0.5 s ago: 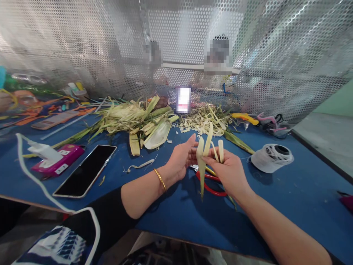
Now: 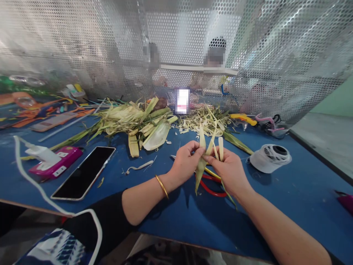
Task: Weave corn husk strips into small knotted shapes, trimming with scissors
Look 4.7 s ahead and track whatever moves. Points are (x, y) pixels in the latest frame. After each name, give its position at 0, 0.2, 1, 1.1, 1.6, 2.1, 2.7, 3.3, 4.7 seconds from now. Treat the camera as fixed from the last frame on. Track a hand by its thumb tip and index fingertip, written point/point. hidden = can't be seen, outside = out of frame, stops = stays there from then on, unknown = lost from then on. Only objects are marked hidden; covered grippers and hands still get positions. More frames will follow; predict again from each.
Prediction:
left hand: (204, 148)/(201, 155) (203, 148)/(200, 155) (198, 147)/(199, 153) (197, 147)/(197, 153) (196, 146)/(195, 152) (194, 145)/(194, 151) (204, 146)/(201, 156) (200, 146)/(198, 153) (209, 150)/(206, 157)
right hand: (203, 156)/(206, 156) (202, 157)/(205, 157) (201, 160)/(204, 161) (199, 162)/(202, 160) (199, 163)/(201, 163) (197, 165)/(200, 163) (202, 158)/(205, 156) (200, 158)/(204, 157) (208, 155)/(206, 142)

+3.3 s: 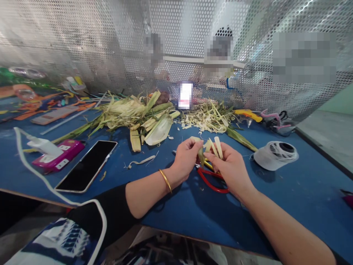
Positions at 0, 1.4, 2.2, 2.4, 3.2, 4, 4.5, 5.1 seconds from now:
bunch of corn husk strips: (207, 149) (213, 148) (232, 143) (230, 145) (222, 144) (218, 146) (198, 135) (194, 129)
left hand: (204, 142)/(201, 149) (213, 145)/(210, 152) (224, 153)/(221, 165) (219, 160)/(215, 164) (219, 162)/(225, 171) (220, 164)/(221, 173) (202, 141)/(204, 150) (201, 138)/(202, 146)
right hand: (203, 154)/(207, 153) (212, 151)/(210, 138) (221, 140)/(219, 146) (217, 142)/(217, 148) (216, 142)/(217, 146) (213, 145)/(213, 146) (223, 137)/(220, 143) (248, 141)/(237, 137)

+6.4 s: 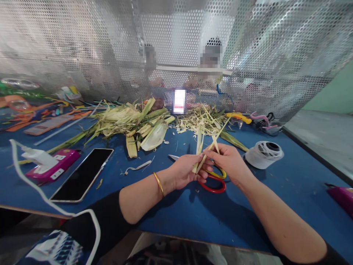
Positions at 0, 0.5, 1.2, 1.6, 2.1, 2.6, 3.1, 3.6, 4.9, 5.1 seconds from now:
bunch of corn husk strips: (200, 147) (205, 145) (200, 145) (202, 144) (203, 147) (198, 144) (192, 142) (193, 141) (214, 144) (210, 143)
left hand: (203, 156)/(212, 165) (208, 155)/(211, 167) (204, 153)/(203, 162) (205, 155)/(208, 164) (206, 155)/(212, 164) (202, 152)/(205, 157) (197, 147)/(200, 151) (198, 147)/(200, 152) (204, 149)/(197, 160) (199, 148)/(191, 158)
right hand: (203, 151)/(206, 156) (203, 149)/(210, 157) (205, 152)/(205, 154) (207, 145)/(209, 150) (204, 149)/(208, 157) (203, 150)/(207, 144) (196, 162)/(194, 141) (197, 163)/(194, 143) (220, 138)/(223, 141) (222, 136)/(225, 138)

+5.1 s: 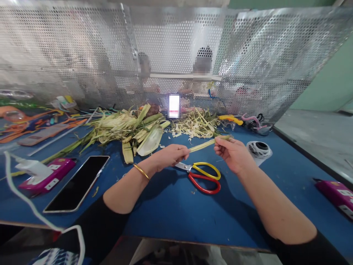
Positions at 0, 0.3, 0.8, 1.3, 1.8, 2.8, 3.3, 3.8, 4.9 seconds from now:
bunch of corn husk strips: (203, 146) (192, 154) (197, 154) (185, 150) (177, 166) (178, 174) (173, 168) (171, 162) (170, 166)
scissors with red and yellow handles: (201, 175) (201, 175) (201, 175) (201, 175) (201, 175) (201, 175) (201, 175) (198, 178) (226, 185)
white thread spool: (258, 152) (258, 152) (258, 152) (258, 152) (258, 152) (227, 147) (227, 148) (237, 148) (237, 148)
left hand: (192, 151)/(186, 160) (186, 143)/(187, 147) (195, 153)/(192, 164) (189, 149)/(190, 157) (189, 156)/(190, 160) (195, 161)/(193, 166) (187, 154)/(186, 157) (184, 149)/(182, 153) (184, 150)/(184, 154)
right hand: (213, 139)/(216, 140) (202, 146)/(205, 148) (198, 151)/(200, 154) (225, 137)/(223, 135) (232, 153)/(226, 154) (189, 183)/(185, 183) (222, 144)/(234, 140) (212, 175)/(204, 164) (219, 163)/(214, 180)

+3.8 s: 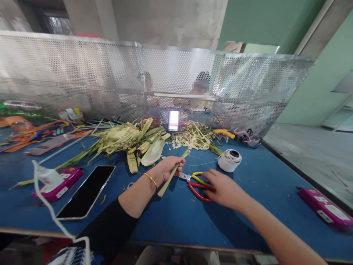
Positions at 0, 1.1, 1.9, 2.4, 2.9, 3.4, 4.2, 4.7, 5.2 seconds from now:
bunch of corn husk strips: (174, 172) (173, 174) (174, 168) (182, 171) (185, 176) (181, 173) (180, 175) (183, 169) (181, 168)
scissors with red and yellow handles: (199, 184) (221, 188) (221, 190) (225, 184) stops
length of thin white thread: hidden hidden (179, 180) (184, 181) (190, 182) (194, 171) (199, 157) (200, 155) (199, 161)
left hand: (185, 159)/(184, 163) (186, 160)/(185, 164) (187, 158)/(186, 163) (196, 162)/(193, 170) (200, 166)/(199, 170) (194, 160)/(194, 164) (195, 163)/(196, 166) (192, 166)/(194, 171) (195, 166)/(196, 172)
right hand: (210, 183)/(203, 173) (215, 172)/(212, 187) (221, 185)/(220, 184) (194, 159)/(193, 160) (196, 162)/(198, 165) (194, 162)/(191, 164) (204, 154)/(205, 156) (206, 151)/(206, 155) (202, 163)/(201, 167)

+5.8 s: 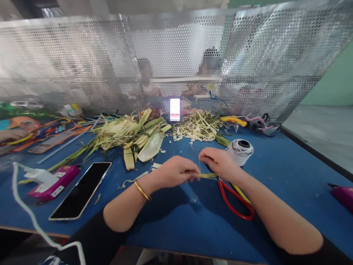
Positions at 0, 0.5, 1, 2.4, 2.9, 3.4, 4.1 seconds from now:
bunch of corn husk strips: (182, 172) (172, 160) (180, 171) (179, 167) (171, 165) (173, 159) (176, 178)
length of thin white thread: (200, 166) (189, 160) (200, 169) hidden hidden (191, 157) hidden
left hand: (195, 174)/(199, 182) (185, 154)/(187, 160) (191, 175)/(195, 181) (195, 170)/(195, 174) (189, 162)/(191, 167) (188, 154)/(189, 158) (192, 160)/(192, 164)
right hand: (201, 158)/(200, 164) (195, 168)/(193, 175) (202, 158)/(202, 165) (202, 153)/(205, 158) (197, 166)/(195, 173) (197, 161)/(197, 167) (199, 156)/(199, 162)

